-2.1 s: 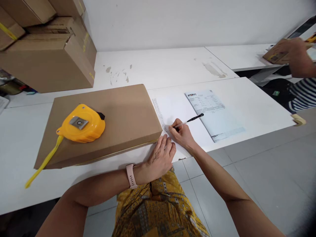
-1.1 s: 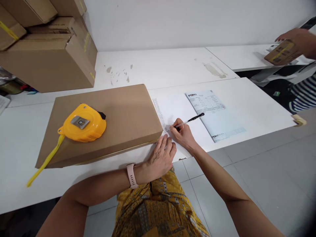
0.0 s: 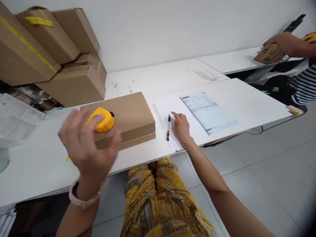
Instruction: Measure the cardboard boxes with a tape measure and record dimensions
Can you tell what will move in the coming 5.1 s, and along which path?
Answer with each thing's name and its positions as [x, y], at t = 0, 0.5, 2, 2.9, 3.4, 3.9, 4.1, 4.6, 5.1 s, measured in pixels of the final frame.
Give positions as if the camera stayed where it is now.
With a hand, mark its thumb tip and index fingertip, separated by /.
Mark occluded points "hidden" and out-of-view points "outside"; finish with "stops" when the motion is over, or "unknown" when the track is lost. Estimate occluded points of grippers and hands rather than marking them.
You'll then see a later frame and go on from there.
yellow tape measure: [101, 120] [119, 144] [32, 138] [50, 131] [56, 181] [121, 187] [117, 189] [99, 205] [65, 184]
flat cardboard box with yellow tape: [121, 120] [121, 120] [121, 120] [121, 120] [121, 120] [121, 120] [121, 120] [121, 120] [111, 127]
left hand: [122, 133]/[108, 116] [129, 148]/[122, 130] [29, 130]/[53, 128] [46, 123]/[71, 120] [42, 182]/[80, 147] [103, 183]/[121, 160] [103, 186]/[118, 164] [74, 215]/[97, 174] [52, 192]/[62, 170]
right hand: [177, 120]/[171, 113] [171, 147]/[162, 143] [140, 103]/[145, 111] [134, 107]/[141, 115] [125, 81]/[131, 90] [112, 99]/[119, 103] [111, 99]/[122, 103] [119, 77]/[123, 87] [143, 126]/[141, 113]

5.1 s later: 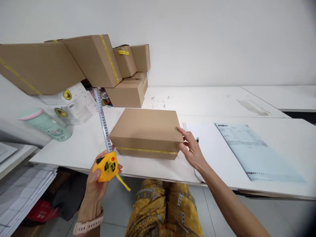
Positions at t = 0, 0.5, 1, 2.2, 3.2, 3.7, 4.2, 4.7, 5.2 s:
yellow tape measure: [106, 167] [120, 172] [151, 177] [146, 179] [160, 203] [168, 217] [129, 141] [134, 125] [130, 125]
black and clear pen: [197, 141] [197, 141] [197, 141] [197, 141] [197, 141] [197, 141] [197, 141] [194, 149] [217, 148]
flat cardboard box with yellow tape: [147, 133] [152, 123] [152, 116] [151, 117] [150, 129] stops
left hand: [102, 169]/[107, 154] [122, 173]/[125, 150] [150, 174]/[153, 158] [143, 179]/[148, 162] unknown
right hand: [178, 142]/[177, 129] [173, 101]/[175, 109] [172, 100]/[163, 95] [166, 104]/[155, 97] [194, 138]/[183, 127] [210, 172]/[199, 166] [209, 145]/[201, 142] [204, 145]/[201, 148] [196, 147]/[200, 151]

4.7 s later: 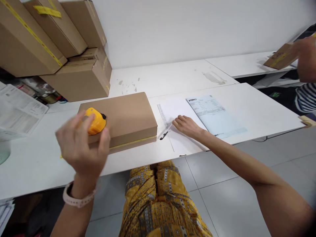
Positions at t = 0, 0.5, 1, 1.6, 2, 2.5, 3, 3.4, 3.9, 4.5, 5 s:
black and clear pen: [167, 130] [185, 123] [181, 119] stops
left hand: [112, 132]/[102, 117] [173, 161]/[176, 140] stops
right hand: [178, 123]/[176, 126] [170, 127]/[175, 129] stops

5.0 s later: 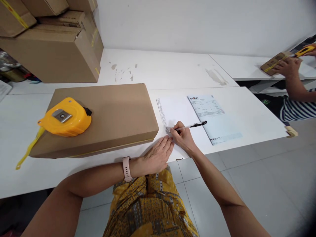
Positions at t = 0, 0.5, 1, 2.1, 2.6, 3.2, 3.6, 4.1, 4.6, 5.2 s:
yellow tape measure: [66, 118] [66, 118] [66, 118] [66, 118] [66, 118] [66, 118] [66, 118] [66, 118] [66, 118] [82, 140]
black and clear pen: [189, 126] [190, 126] [189, 126] [190, 126] [190, 126] [190, 126] [190, 125] [190, 126] [175, 131] [171, 147]
left hand: [168, 162]/[173, 142] [168, 161]/[173, 143] [169, 161]/[173, 142] [168, 162]/[173, 142] [169, 162]/[173, 142] [169, 162]/[173, 142] [169, 162]/[173, 142] [169, 162]/[173, 143] [165, 169]/[174, 153] [103, 149]/[85, 125]
right hand: [171, 129]/[175, 132] [171, 129]/[176, 132] [171, 129]/[175, 132] [172, 129]/[176, 132] [172, 129]/[176, 132] [172, 129]/[177, 132] [172, 129]/[177, 132] [173, 128]/[177, 131] [181, 126]/[172, 120] [175, 166]/[168, 157]

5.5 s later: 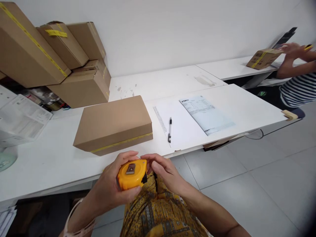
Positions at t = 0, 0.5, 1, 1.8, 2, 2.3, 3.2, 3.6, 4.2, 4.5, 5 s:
yellow tape measure: [133, 174] [45, 144] [52, 128] [65, 126] [65, 126] [57, 132] [133, 164] [136, 165] [86, 178] [62, 162] [128, 171]
flat cardboard box with yellow tape: [115, 124] [115, 124] [115, 124] [115, 124] [115, 124] [115, 124] [115, 124] [115, 124] [114, 126] [118, 122] [115, 111]
left hand: [135, 182]/[136, 155] [46, 138]/[52, 128] [48, 119]/[60, 120] [60, 119]/[76, 118] [61, 120]/[76, 118] [55, 132]/[69, 118] [122, 155]/[136, 151] [126, 154]/[138, 150] [76, 178]/[80, 164] [47, 163]/[61, 145] [122, 168]/[130, 148]
right hand: [151, 163]/[140, 158] [156, 107]/[158, 111] [143, 106]/[144, 105] [140, 107]/[139, 104] [140, 106]/[140, 104] [141, 106]/[143, 108] [119, 100]/[122, 104] [117, 100]/[122, 104] [145, 122]/[142, 113] [135, 94]/[141, 99] [128, 84]/[126, 86]

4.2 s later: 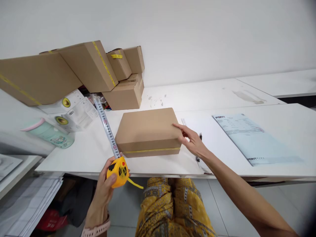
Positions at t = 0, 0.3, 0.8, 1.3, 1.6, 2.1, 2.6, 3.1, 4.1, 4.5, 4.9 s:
yellow tape measure: [118, 172] [107, 154] [158, 179] [166, 179] [167, 178] [166, 181] [159, 204] [174, 216] [153, 141] [148, 123] [149, 117]
black and clear pen: [199, 147] [199, 147] [199, 147] [199, 147] [199, 147] [199, 147] [199, 147] [199, 147] [200, 146] [209, 145] [221, 144]
flat cardboard box with yellow tape: [149, 132] [152, 129] [150, 118] [150, 118] [151, 118] [150, 119] [148, 130] [158, 127] stops
left hand: [116, 171]/[116, 159] [104, 153]/[110, 140] [159, 176]/[162, 157] [168, 177]/[170, 161] [172, 179]/[171, 163] [172, 187]/[170, 167] [160, 218]/[162, 181] outside/[180, 208] unknown
right hand: [179, 134]/[174, 124] [173, 106]/[176, 110] [167, 96]/[163, 97] [165, 98]/[155, 98] [164, 98]/[154, 99] [161, 100]/[157, 97] [158, 142]/[159, 135] [251, 153]/[235, 141] [200, 139]/[205, 142] [206, 138]/[200, 136] [211, 132]/[205, 135]

